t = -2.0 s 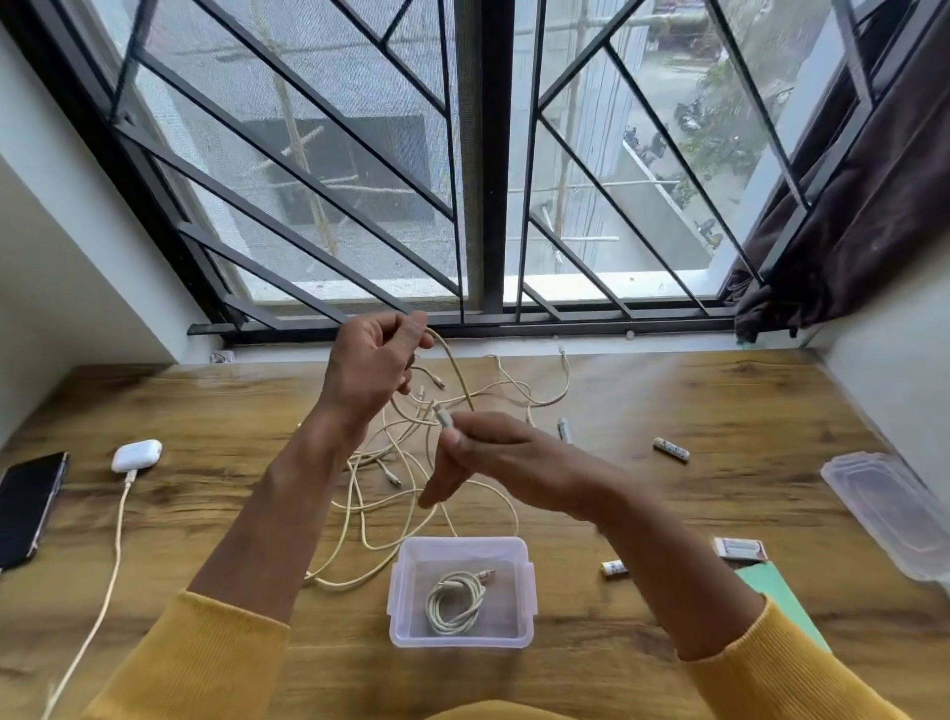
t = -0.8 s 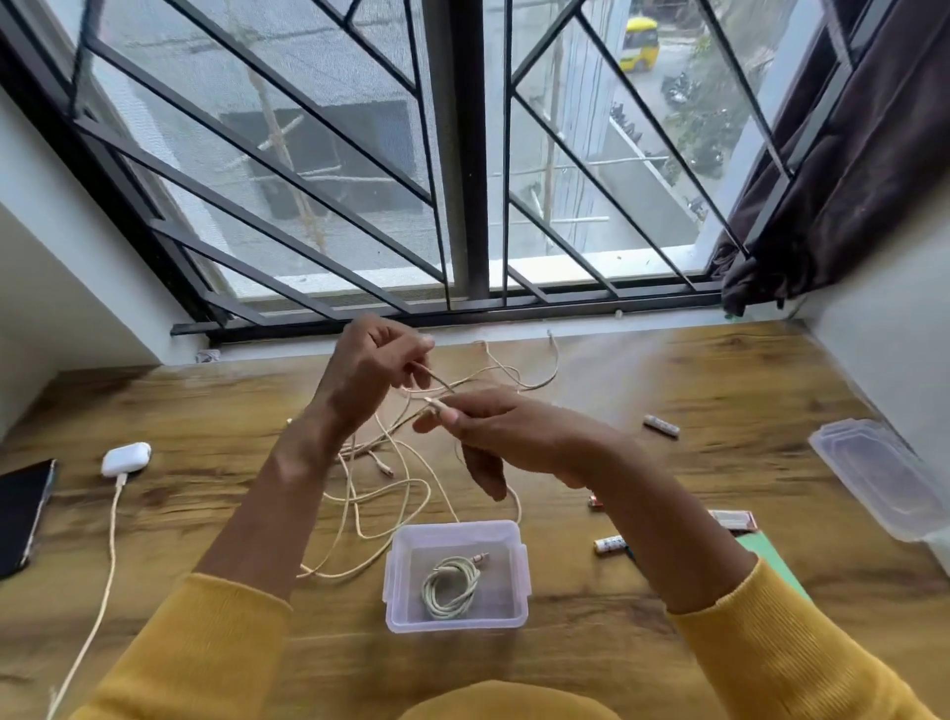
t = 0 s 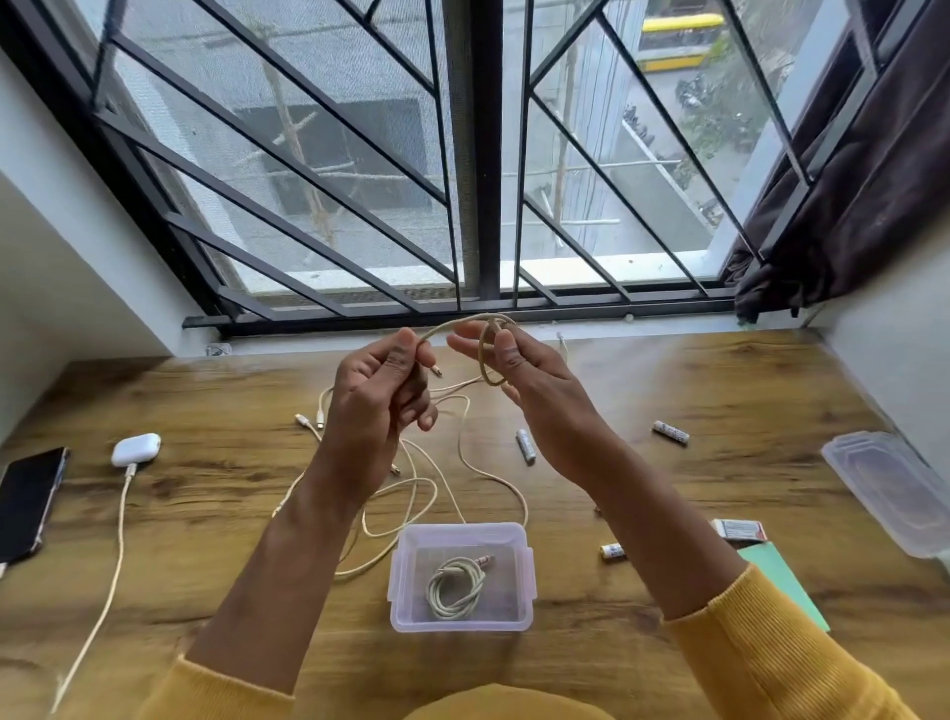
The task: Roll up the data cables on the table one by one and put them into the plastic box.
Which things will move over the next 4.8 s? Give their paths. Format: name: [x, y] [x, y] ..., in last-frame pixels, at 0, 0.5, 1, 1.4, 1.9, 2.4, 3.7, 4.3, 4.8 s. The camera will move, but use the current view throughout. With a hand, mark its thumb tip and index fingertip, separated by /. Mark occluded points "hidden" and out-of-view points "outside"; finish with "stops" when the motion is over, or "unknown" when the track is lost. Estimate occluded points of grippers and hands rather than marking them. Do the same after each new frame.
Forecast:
beige data cable: [475, 330] [426, 307] [409, 368] [415, 355] [513, 315] [440, 375] [455, 378] [496, 321] [441, 407]
left hand: [412, 333]/[437, 366] [361, 259]/[399, 283] [406, 303]/[435, 314] [386, 261]/[416, 274] [493, 370]/[500, 406] [442, 309]/[406, 364] [438, 318]/[420, 351] [472, 406]/[484, 409] [416, 415]/[421, 391]
right hand: [501, 338]/[465, 337] [453, 360]/[428, 364] [430, 376]/[398, 391] [445, 370]/[409, 384] [544, 265]/[486, 252] [454, 361]/[417, 395] [460, 357]/[436, 394] [520, 282]/[453, 294] [436, 395]/[413, 446]

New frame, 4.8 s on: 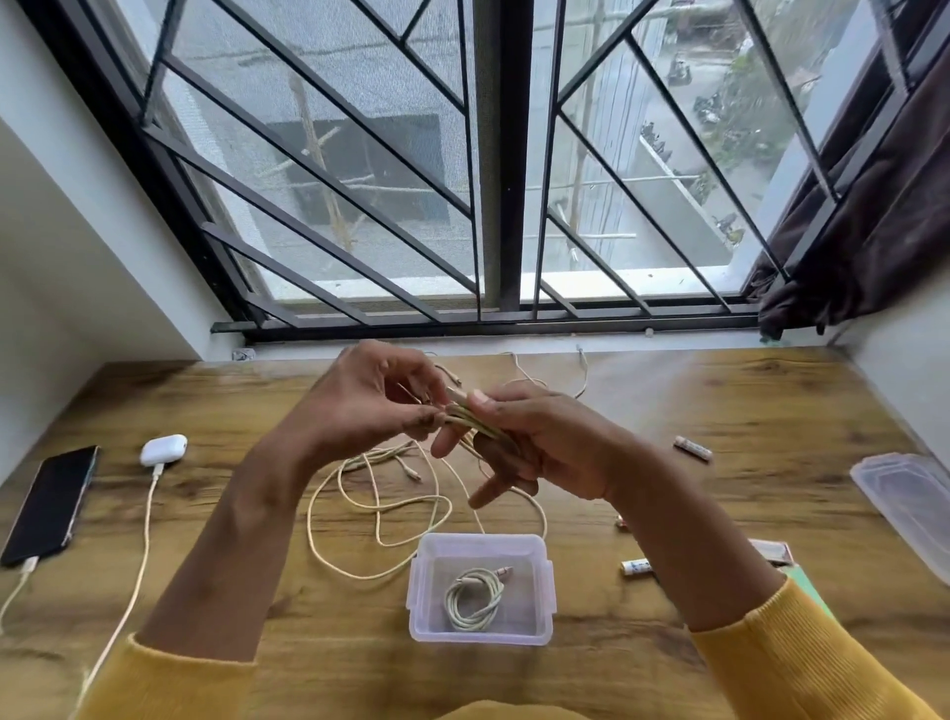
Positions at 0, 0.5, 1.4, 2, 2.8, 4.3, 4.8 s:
beige data cable: [468, 416] [487, 397] [482, 397] [478, 401] [507, 390] [464, 396] [483, 386]
left hand: [441, 423]/[447, 400] [450, 403]/[460, 375] [461, 401]/[485, 394] [468, 427]/[485, 421] [482, 387]/[486, 366] [455, 363]/[475, 375] [461, 364]/[467, 370]
right hand: [464, 404]/[439, 453] [491, 375]/[455, 427] [513, 329]/[506, 373] [495, 331]/[492, 378] [500, 338]/[524, 383] [478, 373]/[450, 344] [490, 370]/[499, 368]

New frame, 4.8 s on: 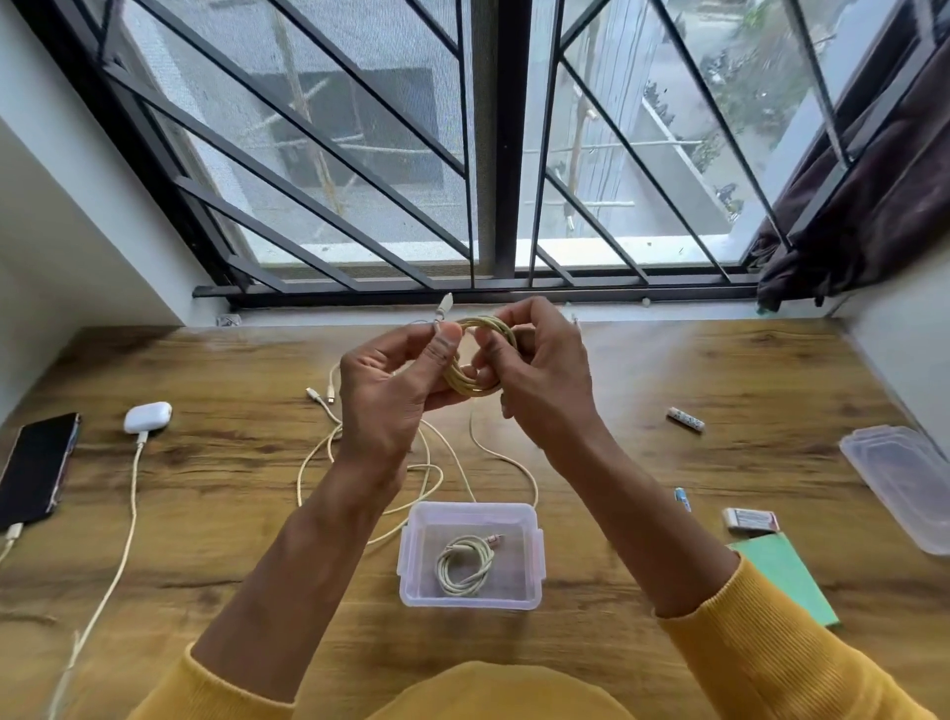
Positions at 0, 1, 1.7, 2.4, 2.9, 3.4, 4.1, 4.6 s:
beige data cable: [477, 355] [477, 375] [465, 376] [459, 510] [490, 556] [485, 557] stops
left hand: [453, 331]/[459, 337] [452, 358]/[467, 366] [433, 344]/[443, 344] [436, 479]/[441, 489] [487, 569]/[476, 552] [465, 567]/[455, 531] [451, 536]/[457, 522] [467, 533]/[457, 523]
right hand: [484, 338]/[493, 336] [504, 347]/[491, 327] [489, 346]/[475, 336] [470, 490]/[459, 478] [497, 525]/[479, 513] [497, 521]/[478, 514] [494, 526]/[485, 531] [507, 527]/[488, 527]

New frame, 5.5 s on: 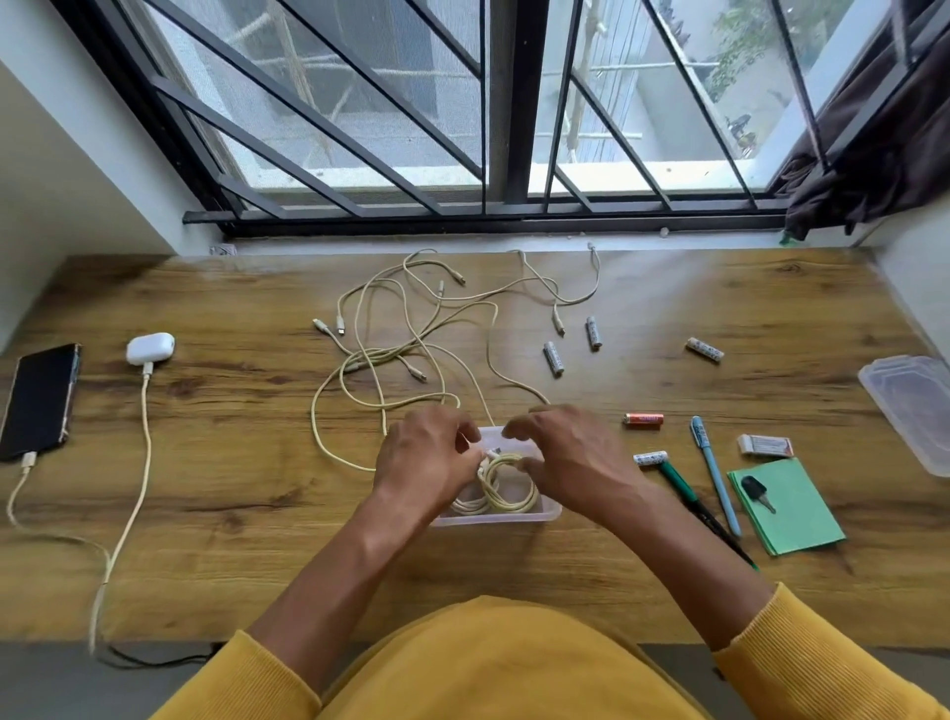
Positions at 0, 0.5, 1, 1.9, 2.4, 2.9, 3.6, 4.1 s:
beige data cable: [490, 356] [490, 356] [488, 324] [472, 259] [462, 289] [463, 269] [389, 186] [442, 259]
left hand: [481, 437]/[474, 429] [410, 363]/[414, 364] [442, 338]/[444, 338] [514, 295]/[509, 314] [463, 275]/[474, 301] [417, 251]/[414, 284] [424, 244]/[422, 186] [393, 204]/[391, 240]
right hand: [512, 448]/[498, 417] [490, 345]/[486, 333] [496, 362]/[498, 364] [463, 234]/[466, 252] [492, 221]/[460, 268] [484, 330]/[471, 330] [436, 218]/[444, 217] [460, 335]/[455, 337]

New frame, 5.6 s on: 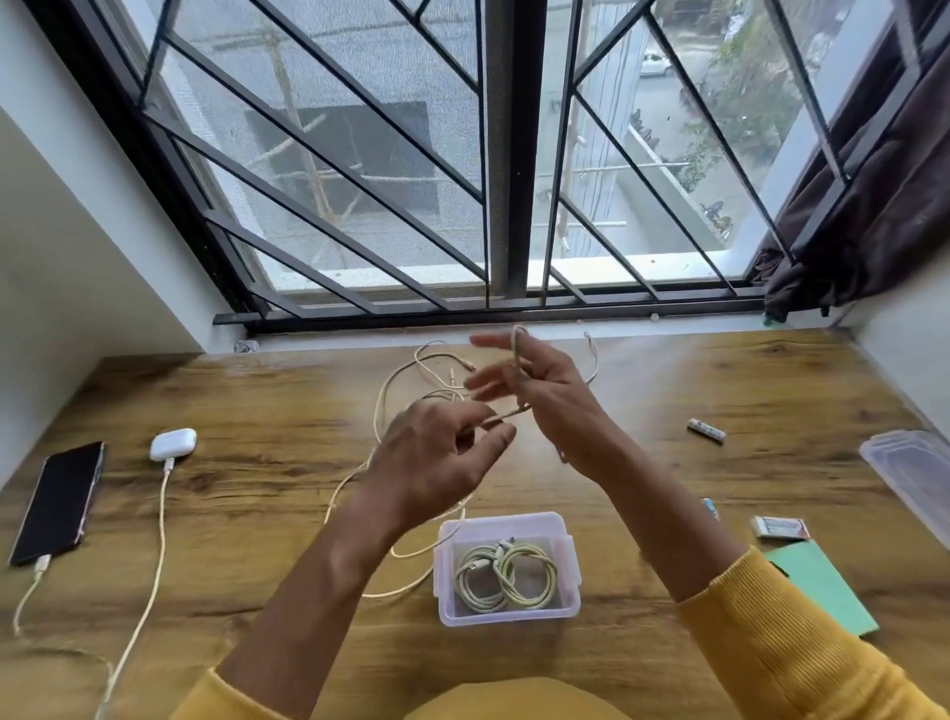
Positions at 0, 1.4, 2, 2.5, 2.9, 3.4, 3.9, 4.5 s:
beige data cable: [517, 379] [470, 391] [463, 334] [499, 297] [487, 290] [466, 313] [506, 313] [466, 368]
left hand: [510, 424]/[498, 439] [470, 409]/[469, 414] [403, 317]/[429, 376] [489, 360]/[505, 377] [440, 321]/[462, 306] [436, 301]/[449, 298] [497, 379]/[508, 369] [456, 362]/[453, 351]
right hand: [505, 363]/[480, 342] [474, 370]/[456, 385] [483, 314]/[451, 359] [487, 277]/[458, 263] [471, 295]/[476, 316] [480, 297]/[459, 338] [524, 251]/[485, 239] [477, 312]/[446, 405]

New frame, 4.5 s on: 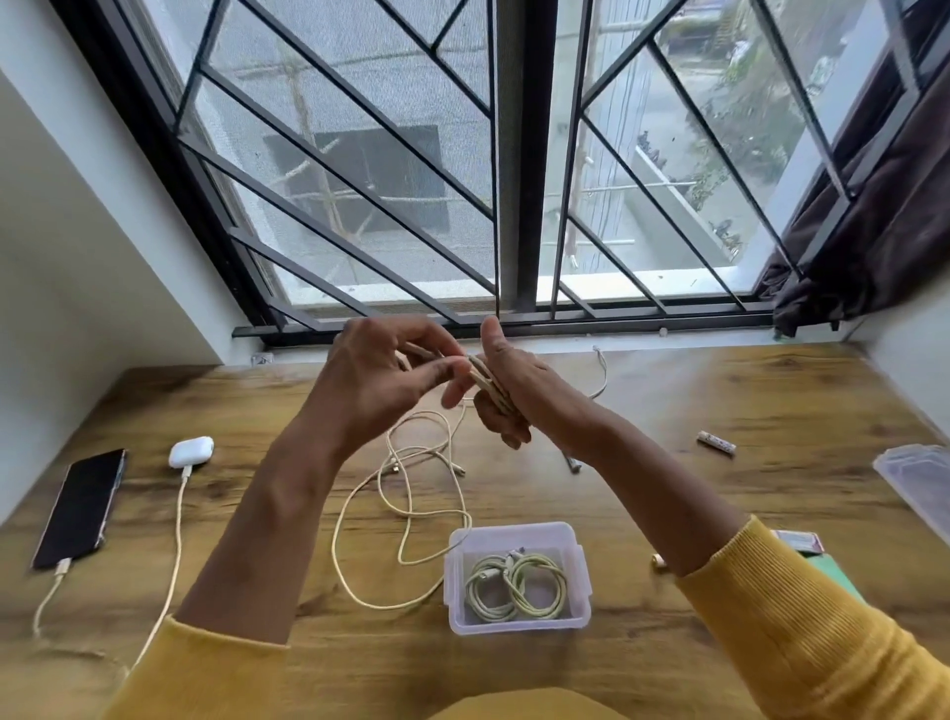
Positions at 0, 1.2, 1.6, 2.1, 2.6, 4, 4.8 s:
beige data cable: [478, 376] [441, 374] [453, 394] [472, 402] [460, 397] stops
left hand: [468, 369]/[465, 358] [405, 329]/[419, 375] [420, 344]/[415, 396] [442, 352]/[453, 397] [424, 345]/[438, 394] [445, 376]/[442, 355] [440, 389]/[448, 364]
right hand: [489, 321]/[458, 411] [466, 381]/[485, 376] [477, 338]/[485, 328] [491, 352]/[484, 353] [471, 383]/[465, 373] [473, 381]/[468, 373] [486, 386]/[470, 367]

